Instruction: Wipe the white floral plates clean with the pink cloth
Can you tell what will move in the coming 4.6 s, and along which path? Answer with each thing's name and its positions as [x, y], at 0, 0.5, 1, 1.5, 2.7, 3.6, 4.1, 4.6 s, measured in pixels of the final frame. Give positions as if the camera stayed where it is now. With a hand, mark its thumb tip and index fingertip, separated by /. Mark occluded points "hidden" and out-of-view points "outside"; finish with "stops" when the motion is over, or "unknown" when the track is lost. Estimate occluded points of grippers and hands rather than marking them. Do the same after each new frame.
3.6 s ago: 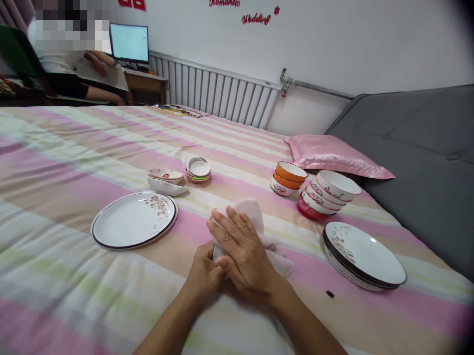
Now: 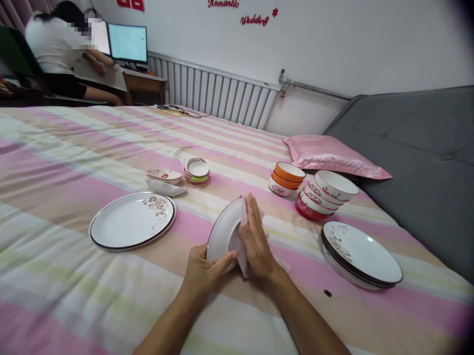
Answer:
round white floral plate: [227, 235] [215, 246] [229, 235] [238, 236] [216, 248] [226, 234] [230, 233] [237, 241]
pink cloth: [246, 245] [254, 225] [246, 246] hidden [256, 227] [246, 247] [252, 251] [260, 234]
left hand: [237, 253]/[231, 258] [230, 256]/[220, 267] [240, 254]/[233, 263] [241, 259]/[228, 272] [233, 253]/[217, 267] [233, 247]/[228, 256] [234, 248]/[229, 253] [238, 253]/[227, 227]
right hand: [244, 225]/[249, 198] [218, 257]/[212, 219] [250, 219]/[247, 196] unknown

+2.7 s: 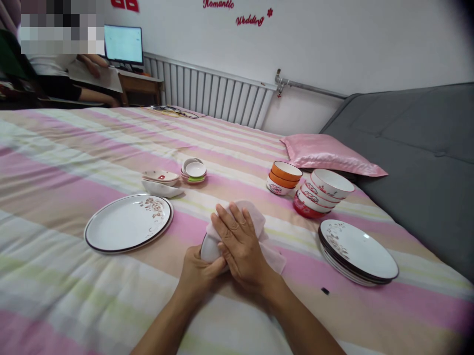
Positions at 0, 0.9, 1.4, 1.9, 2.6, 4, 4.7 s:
round white floral plate: [212, 248] [223, 234] [226, 234] [232, 241] [210, 244] [235, 238] [222, 234]
pink cloth: [252, 227] [243, 247] [249, 251] [255, 234] [254, 226] [256, 218] [238, 221]
left hand: [229, 254]/[213, 268] [229, 248]/[225, 256] [231, 248]/[226, 253] [234, 253]/[223, 228] [227, 247]/[223, 244] [234, 253]/[224, 233] [221, 254]/[222, 259]
right hand: [221, 242]/[214, 215] [247, 215]/[249, 202] [256, 212]/[248, 205] [258, 220]/[246, 208] [222, 240]/[214, 217] [261, 217]/[251, 212] [212, 254]/[197, 232]

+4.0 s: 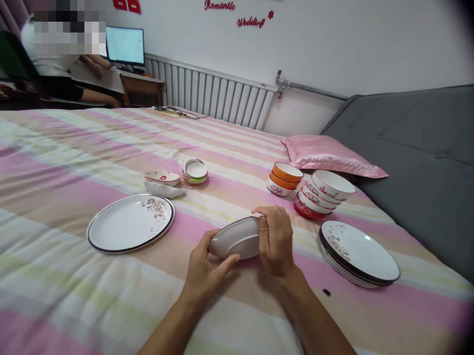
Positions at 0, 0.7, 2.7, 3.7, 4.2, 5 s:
round white floral plate: [237, 239] [223, 235] [247, 244] [238, 276] stops
pink cloth: [258, 219] [240, 222] hidden [280, 256] [287, 279] [291, 278]
left hand: [236, 253]/[226, 234] [223, 255]/[224, 259] [240, 261]/[252, 255] [215, 299]/[242, 291] [201, 344]/[209, 293] [200, 344]/[208, 294]
right hand: [264, 218]/[253, 213] [214, 254]/[200, 232] unknown

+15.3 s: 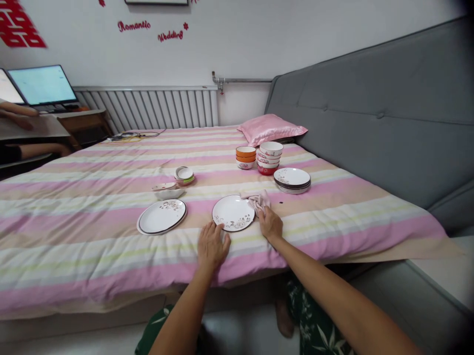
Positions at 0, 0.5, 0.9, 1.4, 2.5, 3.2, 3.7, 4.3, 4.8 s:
round white floral plate: [233, 213] [233, 213] [233, 213] [233, 211] [226, 221] [219, 224] stops
pink cloth: [258, 201] [261, 200] [268, 200] [265, 201] [251, 203] [238, 208] [236, 207] [242, 221] [242, 219]
left hand: [226, 234]/[224, 225] [224, 235]/[223, 227] [224, 227]/[224, 225] [224, 219]/[213, 211] [213, 227]/[203, 216] [210, 231]/[207, 221] [217, 230]/[206, 221] stops
right hand: [261, 210]/[261, 211] [273, 200]/[268, 203] [282, 196]/[271, 194] [268, 203]/[277, 188] [232, 207]/[232, 212] [226, 221]/[223, 223] [229, 222]/[224, 221] [257, 211]/[260, 202] [265, 207]/[261, 195]

